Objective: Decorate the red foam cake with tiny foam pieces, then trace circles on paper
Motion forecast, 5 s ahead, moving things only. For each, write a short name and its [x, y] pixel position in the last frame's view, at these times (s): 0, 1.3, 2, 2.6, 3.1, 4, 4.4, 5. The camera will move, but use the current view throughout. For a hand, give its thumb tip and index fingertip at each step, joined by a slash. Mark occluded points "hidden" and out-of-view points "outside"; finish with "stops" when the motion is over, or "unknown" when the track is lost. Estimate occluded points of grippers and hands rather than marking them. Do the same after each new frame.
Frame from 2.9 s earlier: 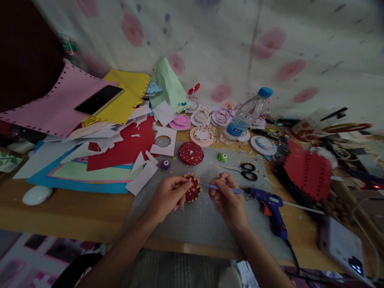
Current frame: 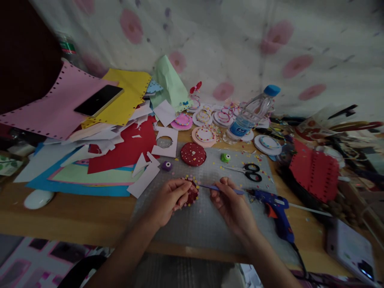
small red foam cake tier with yellow and pink stars: [190, 191] [188, 192] [188, 192] [188, 192] [192, 190] [180, 170] [185, 167] [186, 161]
blue-purple tweezers: hidden [244, 205] [248, 206] [229, 225] [223, 215] [245, 196] [240, 214] [219, 201]
left hand: [195, 181]/[192, 194] [170, 189]/[170, 197] [178, 181]/[177, 186] [170, 191]/[173, 194] [179, 188]/[177, 196] [176, 169]/[162, 177] [180, 167]/[163, 175] [182, 160]/[164, 166]

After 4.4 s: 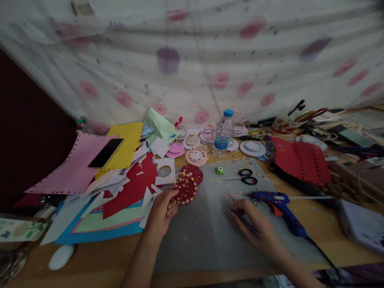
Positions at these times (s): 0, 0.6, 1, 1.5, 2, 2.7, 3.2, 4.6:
small red foam cake tier with yellow and pink stars: [184, 189] [183, 183] [191, 183] [187, 186] [185, 189] [177, 163] [191, 170] [190, 171]
blue-purple tweezers: [243, 219] [223, 212] [218, 207] stops
left hand: [180, 190]/[168, 200] [178, 183]/[167, 192] [186, 186]/[178, 195] [183, 188]/[174, 197] [182, 190]/[173, 199] [172, 162]/[173, 168] [188, 167]/[186, 168] [184, 162]/[181, 160]
right hand: [233, 215]/[232, 215] [240, 214]/[216, 206] [200, 188]/[199, 184] [228, 173]/[227, 177] [295, 122]/[302, 129] [198, 185]/[201, 172] [202, 174]/[201, 175] [258, 132]/[262, 143]

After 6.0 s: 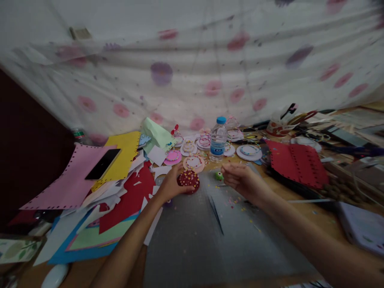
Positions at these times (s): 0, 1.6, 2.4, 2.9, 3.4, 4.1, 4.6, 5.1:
small red foam cake tier with yellow and pink stars: [188, 179] [192, 183] [193, 183] [224, 184] [197, 217] stops
larger red foam cake base disc: [189, 185] [189, 185] [188, 186] [192, 213] [181, 220] stops
left hand: [192, 187]/[183, 162] [160, 214]/[164, 205] [188, 198]/[192, 173] [197, 233]/[195, 191] [194, 244]/[181, 210] [193, 244]/[196, 223] [177, 235]/[176, 224] [120, 260]/[124, 262]

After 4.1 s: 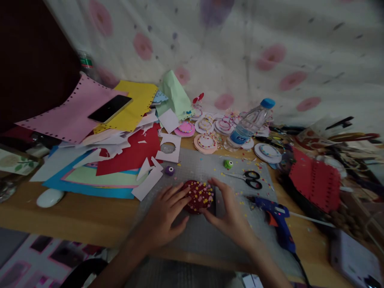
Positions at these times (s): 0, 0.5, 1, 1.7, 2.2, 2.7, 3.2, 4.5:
small red foam cake tier with yellow and pink stars: [201, 195] [199, 195] [199, 195] [187, 207] [188, 220] [189, 221] [189, 220] [186, 217]
left hand: [184, 214]/[193, 198] [173, 202]/[176, 193] [115, 212]/[120, 215] unknown
right hand: [204, 206]/[211, 181] [200, 208]/[206, 177] [200, 207]/[208, 177] [194, 237]/[207, 185] [199, 223]/[200, 196] [209, 224]/[197, 202] [216, 228]/[194, 206] [210, 228]/[193, 206]

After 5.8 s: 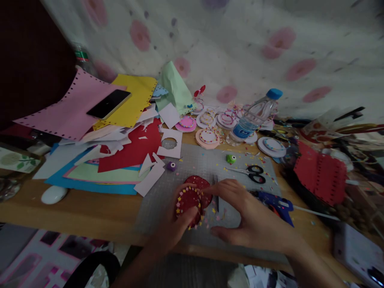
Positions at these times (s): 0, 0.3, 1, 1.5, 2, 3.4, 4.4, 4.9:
small red foam cake tier with yellow and pink stars: [188, 206] [191, 207] [197, 204] [199, 210] [203, 210] [200, 201] [205, 185] [201, 186]
left hand: [196, 204]/[196, 188] [199, 207]/[198, 190] [192, 205]/[197, 181] [203, 237]/[196, 187] [208, 237]/[200, 188] [206, 227]/[195, 182] [218, 199]/[193, 169] [180, 195]/[175, 182]
right hand: [215, 226]/[204, 197] [217, 219]/[209, 192] [213, 209]/[202, 189] [210, 214]/[202, 196] [213, 220]/[208, 206] [206, 208]/[206, 190] [213, 197]/[215, 171] [206, 197]/[212, 172]

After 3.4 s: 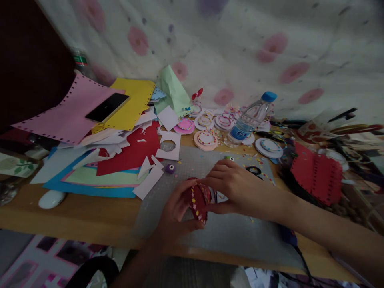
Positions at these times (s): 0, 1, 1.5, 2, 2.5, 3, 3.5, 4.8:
small red foam cake tier with yellow and pink stars: [199, 203] [203, 186] [200, 187] stops
left hand: [204, 228]/[193, 184] [216, 200]/[191, 171] [178, 197]/[174, 185] [189, 198]/[189, 182] [196, 203]/[195, 178] [195, 202]/[197, 178] [194, 202]/[198, 179] [195, 203]/[195, 179]
right hand: [204, 210]/[204, 192] [211, 198]/[213, 172] [204, 199]/[210, 174] [201, 202]/[207, 176] [203, 202]/[210, 177] [202, 201]/[212, 175] [203, 201]/[210, 175] [202, 200]/[207, 177]

